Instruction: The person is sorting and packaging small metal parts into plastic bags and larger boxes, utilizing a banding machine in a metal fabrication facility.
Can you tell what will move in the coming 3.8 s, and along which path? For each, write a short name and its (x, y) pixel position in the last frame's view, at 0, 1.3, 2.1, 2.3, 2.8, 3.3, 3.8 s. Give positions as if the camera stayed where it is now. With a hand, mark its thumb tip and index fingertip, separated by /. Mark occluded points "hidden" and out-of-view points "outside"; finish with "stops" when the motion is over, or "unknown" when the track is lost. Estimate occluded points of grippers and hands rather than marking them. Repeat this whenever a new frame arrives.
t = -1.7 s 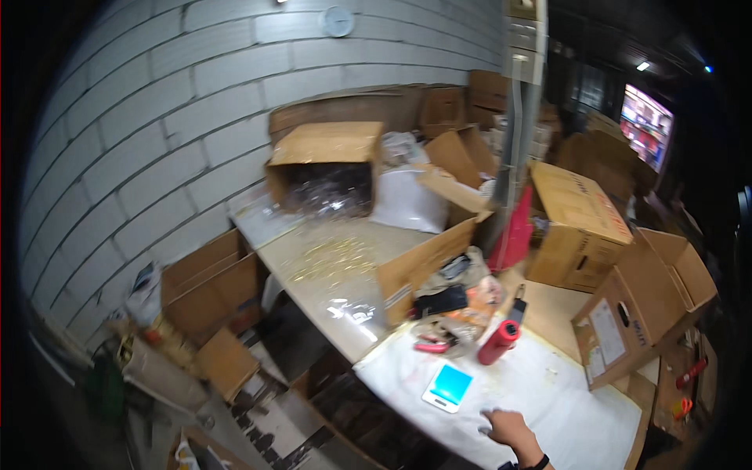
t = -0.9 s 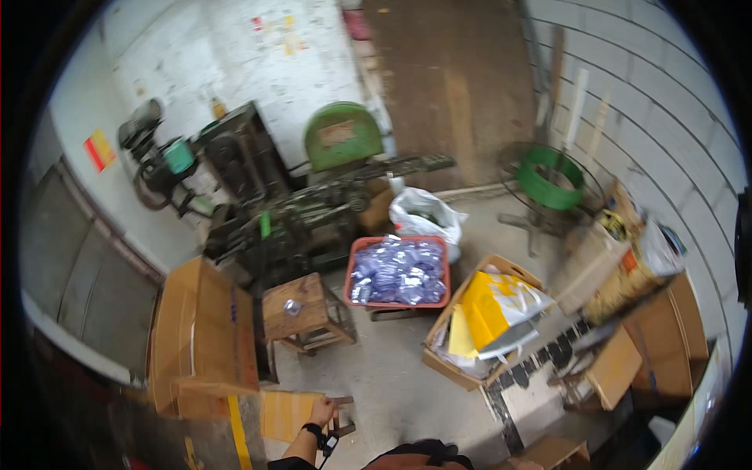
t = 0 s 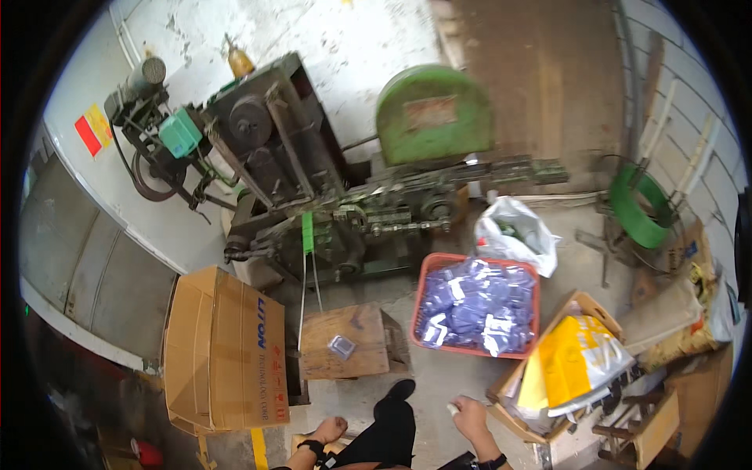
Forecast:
stack of green wire clips: (308, 241) (308, 241) (314, 245) (319, 283) (315, 294) (319, 294) (323, 293)
left hand: (343, 429)/(342, 430) (320, 364)/(330, 363) (316, 348)/(332, 350) (322, 346)/(338, 350) (315, 350)/(335, 355) (304, 351)/(322, 354) (321, 350)/(333, 353)
right hand: (447, 408)/(447, 406) (347, 355)/(347, 354) (330, 249)/(319, 229) (331, 264)/(325, 257) (326, 290)/(319, 275) (345, 293)/(331, 270) (331, 273)/(322, 262)

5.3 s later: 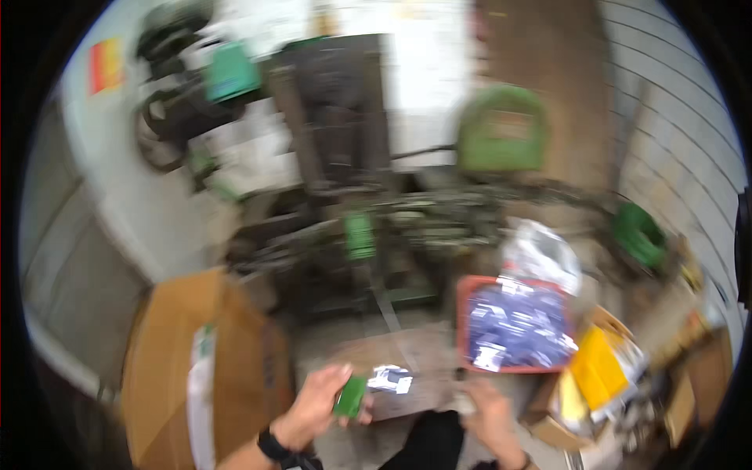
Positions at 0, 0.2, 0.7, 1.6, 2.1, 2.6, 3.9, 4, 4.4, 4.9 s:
stack of green wire clips: (350, 396) (233, 328) (221, 359) hidden hidden hidden hidden hidden hidden hidden
stack of green wire clips: (360, 236) (360, 236) (360, 236) (360, 236) (360, 236) (360, 236) (375, 267) (379, 268) (379, 291) (400, 365)
small clear plastic case: (390, 380) (390, 380) (390, 380) (390, 380) (389, 373) (391, 360) stops
left hand: (353, 364)/(368, 379) (221, 297)/(233, 315) (213, 350)/(216, 357) (155, 339)/(157, 332) (354, 433)/(360, 433) (390, 387)/(396, 387) (360, 391)/(381, 392) (360, 391)/(381, 392) (374, 382)/(395, 386) (381, 359)/(400, 357)
right hand: (451, 406)/(447, 391) (474, 412)/(469, 401) (440, 438)/(439, 432) (413, 382)/(412, 375) (388, 383)/(387, 379) (401, 393)/(406, 393) (388, 248)/(373, 224) (389, 246)/(376, 228) (385, 282)/(381, 277) (414, 360)/(405, 352)

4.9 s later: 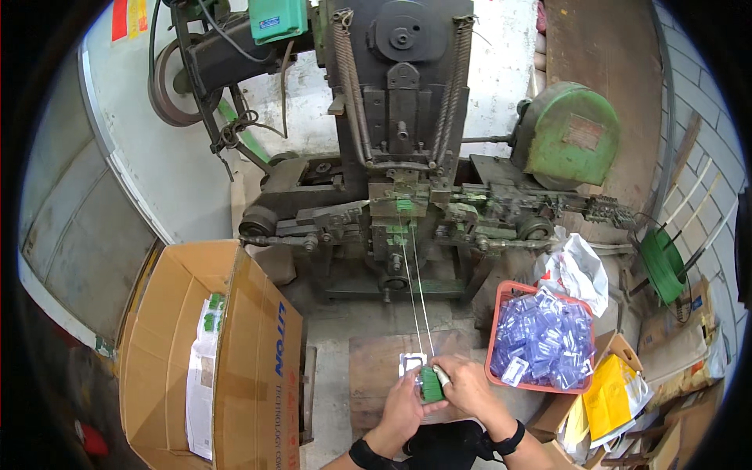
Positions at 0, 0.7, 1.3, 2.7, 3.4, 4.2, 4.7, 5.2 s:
yellow and white tote bag: (616, 398) (616, 398) (616, 398) (616, 398) (616, 398) (616, 398) (622, 409) (643, 463)
stack of green wire clips: (431, 384) (321, 406) (226, 348) hidden hidden hidden hidden hidden
small clear plastic case: (412, 364) (412, 364) hidden (411, 387) hidden hidden hidden hidden
left hand: (408, 370)/(427, 368) (323, 373)/(331, 380) (219, 343)/(221, 343) (228, 432)/(242, 429) (342, 446)/(347, 449) (437, 441)/(437, 439) (452, 451)/(448, 448) outside
right hand: (443, 376)/(435, 364) (453, 392)/(460, 386) (416, 363)/(421, 357) (423, 387)/(428, 380) (397, 371)/(400, 374) (531, 409)/(529, 402) (595, 407)/(590, 411) outside

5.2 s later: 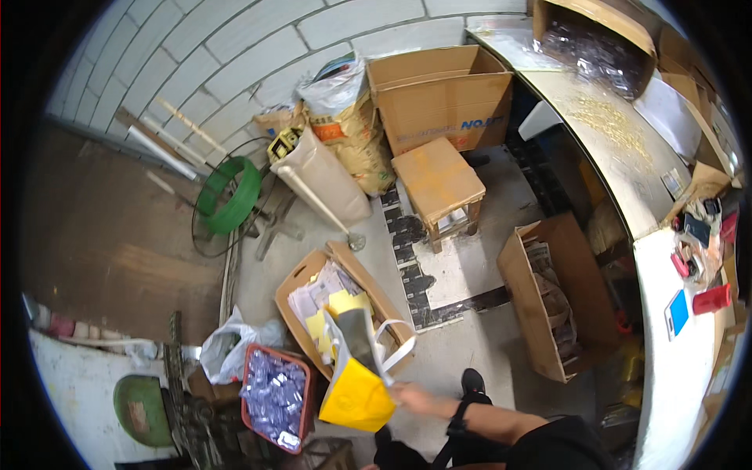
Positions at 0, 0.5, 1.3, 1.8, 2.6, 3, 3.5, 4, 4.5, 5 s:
yellow and white tote bag: (358, 370) (468, 406) (561, 459) (596, 459) (589, 448) (606, 453) hidden hidden hidden hidden
left hand: outside/(375, 467) (430, 407)/(429, 415) (518, 468)/(515, 469) outside (528, 463)/(522, 465) outside outside (679, 323)/(676, 320) (679, 281)/(677, 267) (677, 278)/(674, 274)
right hand: (396, 403)/(385, 396) outside/(497, 469) outside outside outside outside unknown

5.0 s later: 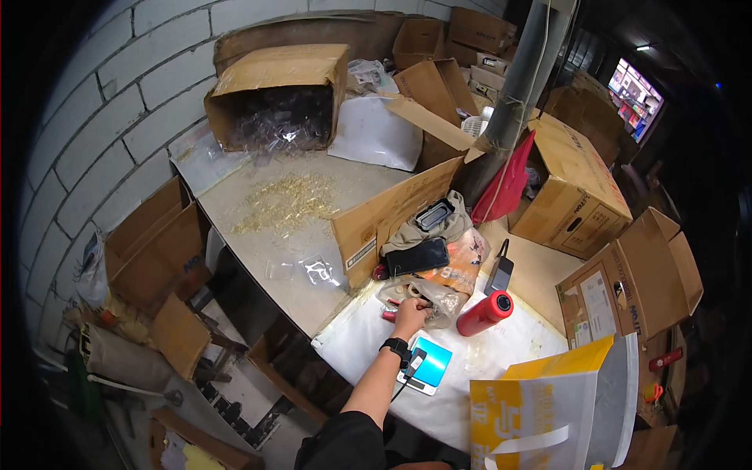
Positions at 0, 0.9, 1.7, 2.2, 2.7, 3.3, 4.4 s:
yellow and white tote bag: (550, 409) (520, 411) (545, 400) (578, 385) (576, 375) (570, 374) (557, 378)
left hand: (432, 311)/(428, 306) (425, 315)/(423, 307) (390, 367)/(390, 360) (427, 384)/(425, 374) (479, 382)/(472, 369) (499, 360)/(498, 336) (537, 408)/(532, 382)
right hand: outside/(599, 465) outside/(591, 469) (602, 433)/(608, 426) (608, 441)/(617, 411) (593, 443)/(606, 407) (582, 456)/(598, 415) (574, 465)/(587, 432)

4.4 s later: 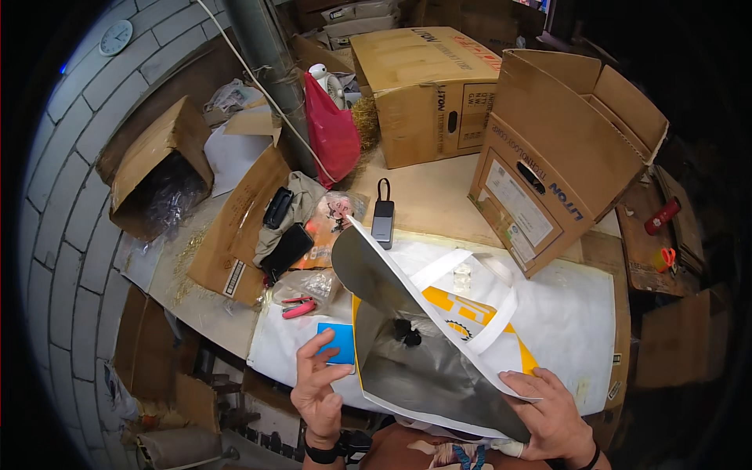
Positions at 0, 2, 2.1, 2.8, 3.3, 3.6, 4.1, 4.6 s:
yellow and white tote bag: (432, 335) (575, 278) (582, 278) (680, 323) hidden (674, 68) (646, 94) (620, 102)
left hand: (339, 399)/(344, 365) (333, 291)/(328, 289) (327, 297)/(325, 295) (612, 186)/(620, 148) (602, 212)/(614, 200) (592, 219)/(600, 225) (566, 281)/(557, 272) (605, 236)/(601, 231)
right hand: (504, 441)/(507, 397) (649, 396)/(657, 382) (650, 397)/(656, 386) (684, 428)/(687, 428) unknown

